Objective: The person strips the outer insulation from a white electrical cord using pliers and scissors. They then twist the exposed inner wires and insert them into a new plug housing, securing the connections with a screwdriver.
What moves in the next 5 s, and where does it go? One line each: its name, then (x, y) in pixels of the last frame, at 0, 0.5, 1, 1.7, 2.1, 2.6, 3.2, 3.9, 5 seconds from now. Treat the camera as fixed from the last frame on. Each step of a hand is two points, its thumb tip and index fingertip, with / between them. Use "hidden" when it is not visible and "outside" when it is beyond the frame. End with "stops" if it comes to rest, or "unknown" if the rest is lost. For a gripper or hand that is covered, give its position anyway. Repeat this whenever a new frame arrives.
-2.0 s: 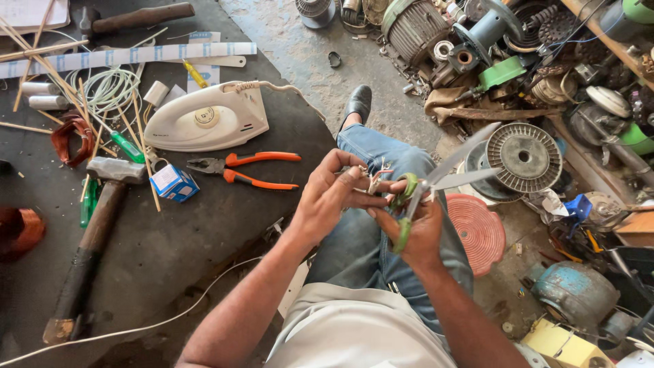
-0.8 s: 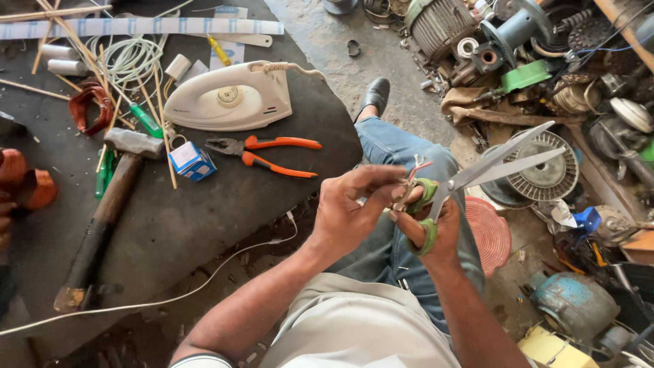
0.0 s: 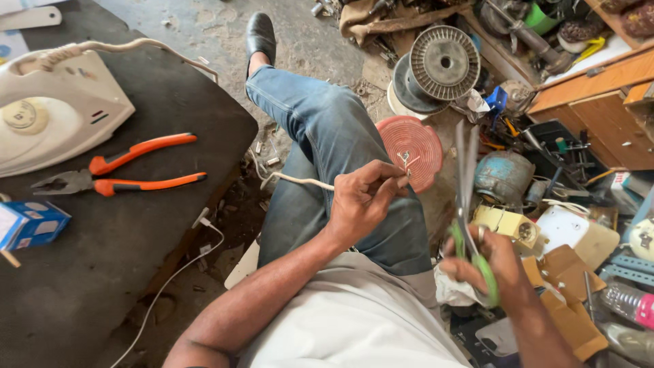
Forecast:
green-handled scissors: (463, 220) (449, 250) (440, 230) (437, 213) (432, 213) (427, 212) (420, 206) (418, 203) (459, 215)
left hand: (398, 178)/(400, 175) (404, 183)/(399, 176) (405, 180)/(401, 172) (404, 183)/(399, 180) (403, 183)/(398, 180) (402, 185)/(395, 182) (400, 182)/(392, 177) (394, 178)/(388, 176) (406, 180)/(398, 159)
right hand: (443, 267)/(447, 255) (447, 293)/(459, 290) (427, 252)/(436, 238) (434, 235)/(447, 239) (427, 240)/(444, 236) (421, 233)/(441, 220) (411, 241)/(424, 214) (418, 233)/(419, 215) (469, 256)/(455, 252)

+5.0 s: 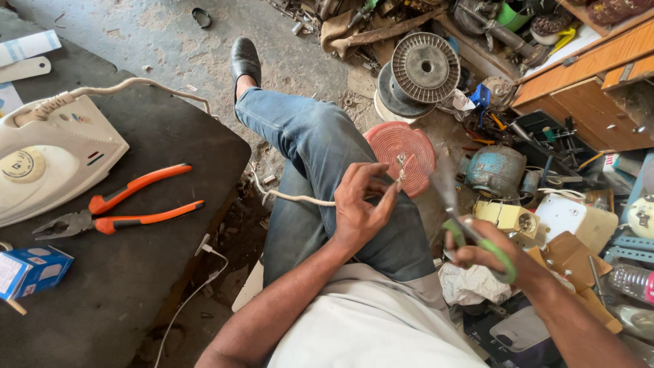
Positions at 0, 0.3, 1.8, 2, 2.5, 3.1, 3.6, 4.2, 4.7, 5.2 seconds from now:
green-handled scissors: (452, 213) (475, 220) (420, 207) (419, 203) (410, 201) stops
left hand: (395, 185)/(386, 165) (404, 182)/(403, 166) (397, 183)/(392, 176) (396, 183)/(390, 177) (390, 181)/(384, 177) (384, 180)/(377, 177) (384, 181)/(378, 178) (383, 181)/(378, 179) (379, 179)/(375, 176) (382, 177)/(378, 173)
right hand: (466, 251)/(453, 249) (484, 259)/(473, 250) (415, 230)/(431, 227) (413, 226)/(427, 213) (403, 231)/(419, 210) (407, 233)/(425, 218) (400, 229)/(410, 205) (399, 227)/(415, 210) (409, 232)/(413, 216) (403, 231)/(414, 213)

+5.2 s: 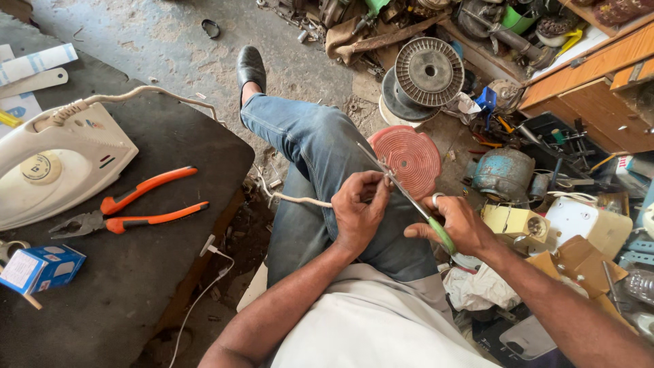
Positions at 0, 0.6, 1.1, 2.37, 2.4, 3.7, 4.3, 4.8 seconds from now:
green-handled scissors: (414, 202) (409, 207) (472, 179) (41, 211) stops
white electrical cord: (302, 199) (303, 200) (346, 210) (93, 291) (98, 290) (203, 228) (196, 229) (206, 229)
left hand: (387, 180)/(383, 177) (385, 182)/(381, 181) (321, 128)/(336, 133) (97, 301)/(64, 283) (100, 299)/(69, 280) (212, 243)/(182, 207) (210, 236)/(181, 225) (210, 239)/(172, 214)
right hand: (408, 235)/(419, 217) (399, 238)/(416, 199) (463, 216)/(451, 199) (125, 226)/(90, 210) (133, 235)/(99, 223) (215, 211)/(204, 206) (205, 225)/(200, 219) (217, 216)/(215, 185)

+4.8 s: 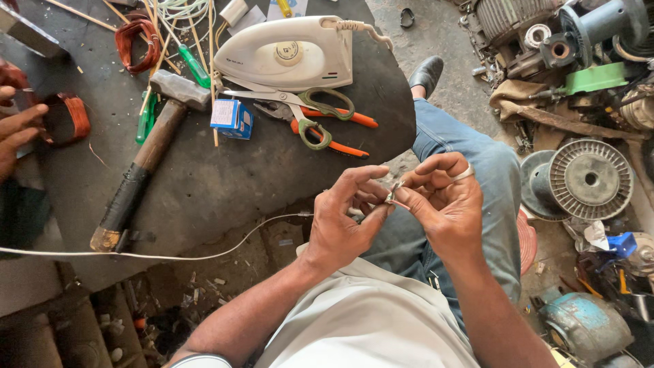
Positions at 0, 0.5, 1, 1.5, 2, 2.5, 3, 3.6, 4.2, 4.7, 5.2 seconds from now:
green-handled scissors: (288, 98) (288, 98) (288, 98) (288, 98) (288, 98) (288, 98) (302, 90) (417, 187) (435, 213) (430, 204) (433, 196)
white electrical cord: (389, 196) (386, 197) (387, 195) (386, 200) (379, 195) (371, 195) (328, 180) (337, 175) (399, 174) (413, 179) (414, 164)
left hand: (386, 206)/(383, 168) (389, 210)/(391, 164) (387, 209)/(393, 168) (387, 212)/(385, 177) (379, 208)/(369, 175) (372, 210)/(364, 167) (321, 184)/(314, 168) (331, 175)/(331, 158) (397, 192)/(390, 147) (409, 201)/(399, 143) (421, 193)/(384, 148)
right hand: (401, 192)/(423, 169) (392, 197)/(417, 169) (400, 197)/(425, 168) (399, 191)/(429, 163) (406, 199)/(428, 175) (388, 200)/(387, 192) (345, 124)/(347, 99) (429, 221)/(421, 203) (415, 246)/(448, 221) (420, 229)/(449, 218) (430, 227)/(450, 218)

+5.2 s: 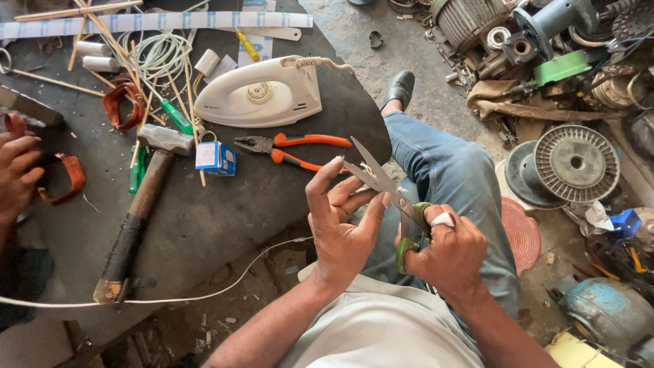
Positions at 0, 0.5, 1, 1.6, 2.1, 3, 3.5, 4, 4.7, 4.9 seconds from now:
green-handled scissors: (400, 199) (406, 212) (399, 217) (392, 225) (385, 242) (345, 215) (349, 221) (370, 217) (359, 117) (329, 108)
white electrical cord: (370, 174) (327, 182) (301, 175) (303, 176) (308, 178) (320, 196) (329, 206) (360, 217) (335, 195) (328, 189)
left hand: (382, 199)/(338, 164) (326, 191)/(323, 167) (304, 184)/(295, 181) (299, 182)/(293, 174) (300, 174)/(294, 170) (315, 191)/(315, 194) (323, 193)/(323, 198) (342, 210)/(348, 213) (328, 196)/(328, 193) (324, 189)/(322, 186)
right hand: (404, 229)/(421, 217) (393, 248)/(406, 237) (394, 258)/(407, 243) (389, 267)/(404, 255) (396, 291)/(400, 278) (364, 255)/(365, 242) (367, 265)/(366, 260) (377, 264)/(369, 255) (382, 146)/(389, 125) (359, 151)/(357, 128)

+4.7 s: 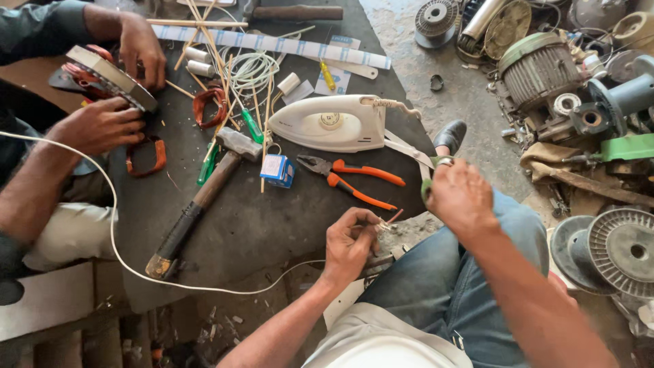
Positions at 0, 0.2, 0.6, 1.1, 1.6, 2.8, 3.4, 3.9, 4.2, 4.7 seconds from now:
green-handled scissors: (422, 160) (399, 147) (403, 156) stops
white electrical cord: (382, 227) (376, 220) (410, 223) (432, 237) (453, 236) (425, 264) (407, 272) (390, 270) (389, 265) (405, 257)
left hand: (375, 226)/(377, 223) (373, 218)/(371, 215) (408, 222)/(404, 215) (461, 169)/(457, 170) unknown
right hand: (436, 191)/(447, 173) (414, 191)/(417, 170) (402, 260)/(402, 234) (426, 250)/(431, 237) (441, 250)/(450, 236) (439, 268)/(446, 241) (418, 281)/(421, 258) (403, 286)/(403, 265) (425, 260)/(422, 243) (430, 264)/(417, 255)

